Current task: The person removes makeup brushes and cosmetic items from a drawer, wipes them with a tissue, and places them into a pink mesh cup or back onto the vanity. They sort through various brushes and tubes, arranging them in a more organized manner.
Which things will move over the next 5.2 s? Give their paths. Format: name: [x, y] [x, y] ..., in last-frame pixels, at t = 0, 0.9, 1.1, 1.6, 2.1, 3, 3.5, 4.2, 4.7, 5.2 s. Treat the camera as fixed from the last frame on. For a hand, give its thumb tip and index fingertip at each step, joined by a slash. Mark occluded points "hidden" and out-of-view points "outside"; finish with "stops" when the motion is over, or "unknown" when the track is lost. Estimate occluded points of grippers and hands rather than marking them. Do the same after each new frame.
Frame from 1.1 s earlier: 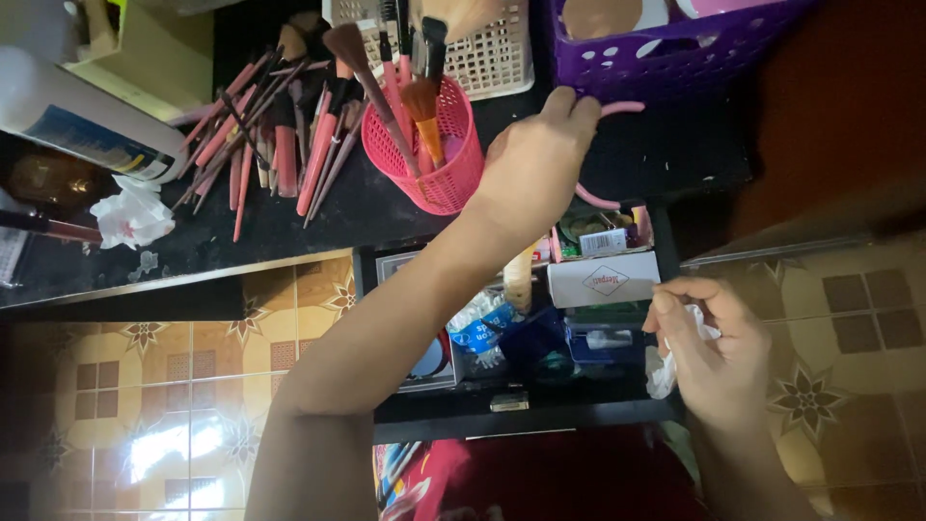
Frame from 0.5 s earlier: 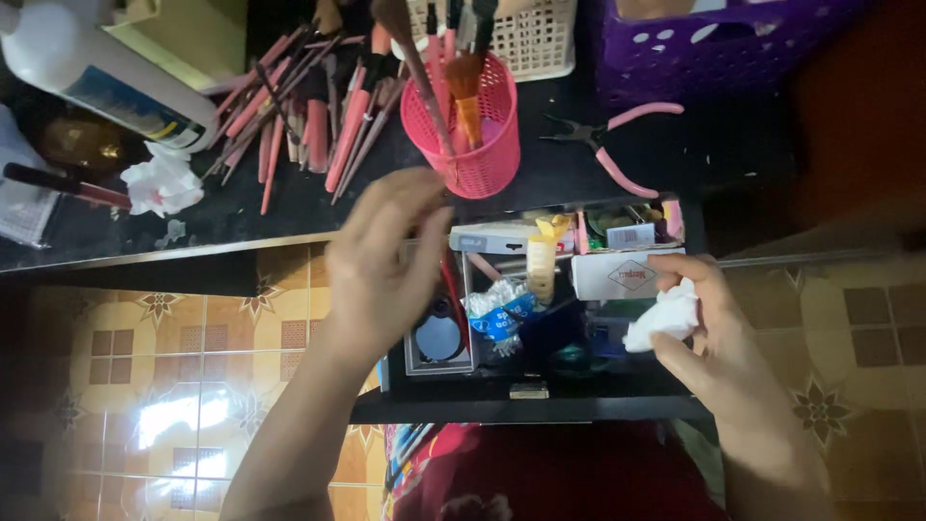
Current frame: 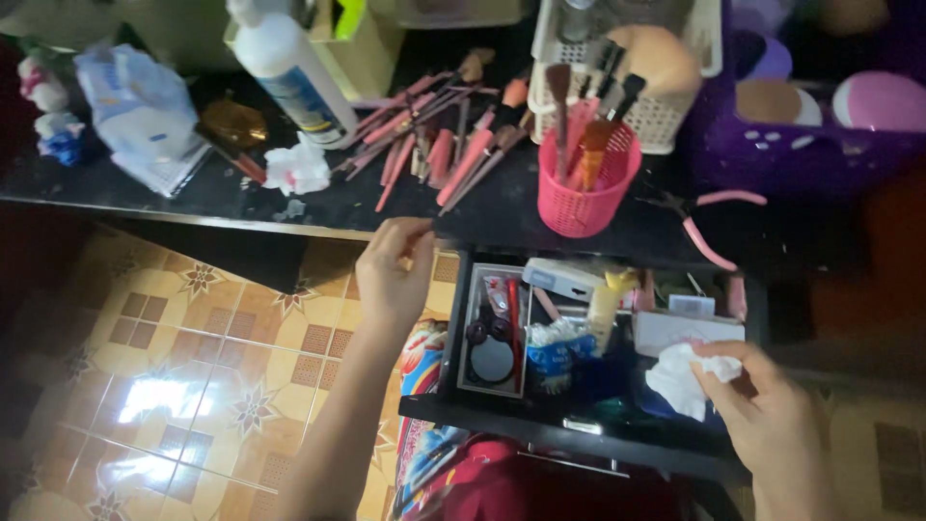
crumpled white tissue: [686, 376] [705, 388] [711, 371] [699, 274] [679, 201] [637, 242] [675, 225] [614, 271] [530, 325] [536, 324]
mauve makeup brush with tan bristles: [485, 166] [515, 153] [500, 148] [602, 179] [689, 168] [525, 177] [646, 241] [583, 217] [575, 127] [620, 48]
left hand: [426, 236]/[432, 227] [492, 174]/[488, 174] [488, 165]/[481, 163] [577, 238]/[586, 229] [660, 238]/[656, 228] [508, 156]/[523, 150] [662, 254]/[661, 243] [566, 188]/[568, 196] [576, 110]/[573, 113] [634, 40]/[623, 50]
right hand: [701, 371]/[698, 359] [711, 357]/[718, 361] [721, 356]/[729, 344] [727, 275]/[720, 256] [647, 206]/[650, 168] [618, 239]/[605, 234] [652, 220]/[647, 195] [590, 258]/[577, 253] [511, 319]/[508, 320] [519, 321]/[512, 316]

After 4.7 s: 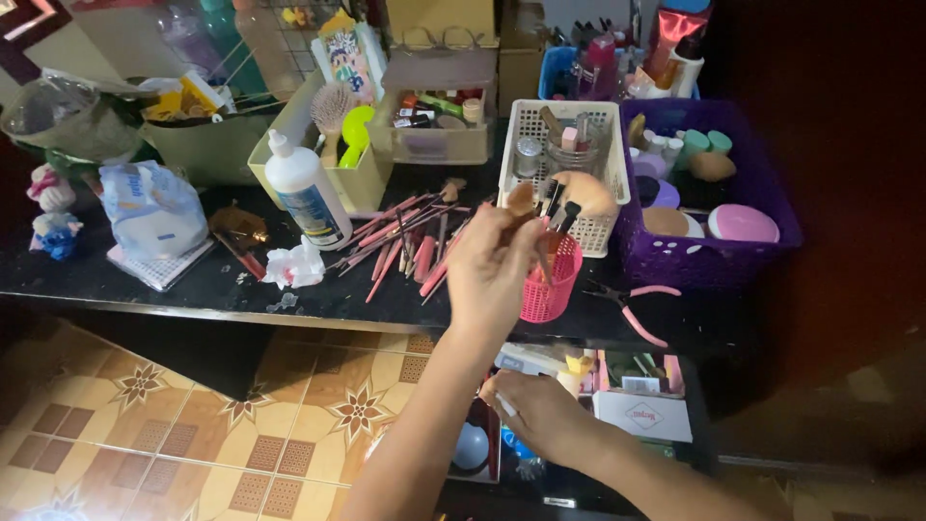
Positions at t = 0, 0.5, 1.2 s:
mauve makeup brush with tan bristles: [534, 236] [559, 187] [566, 239]
left hand: [534, 224]/[532, 226] [568, 183]/[561, 189] [408, 193]/[408, 185]

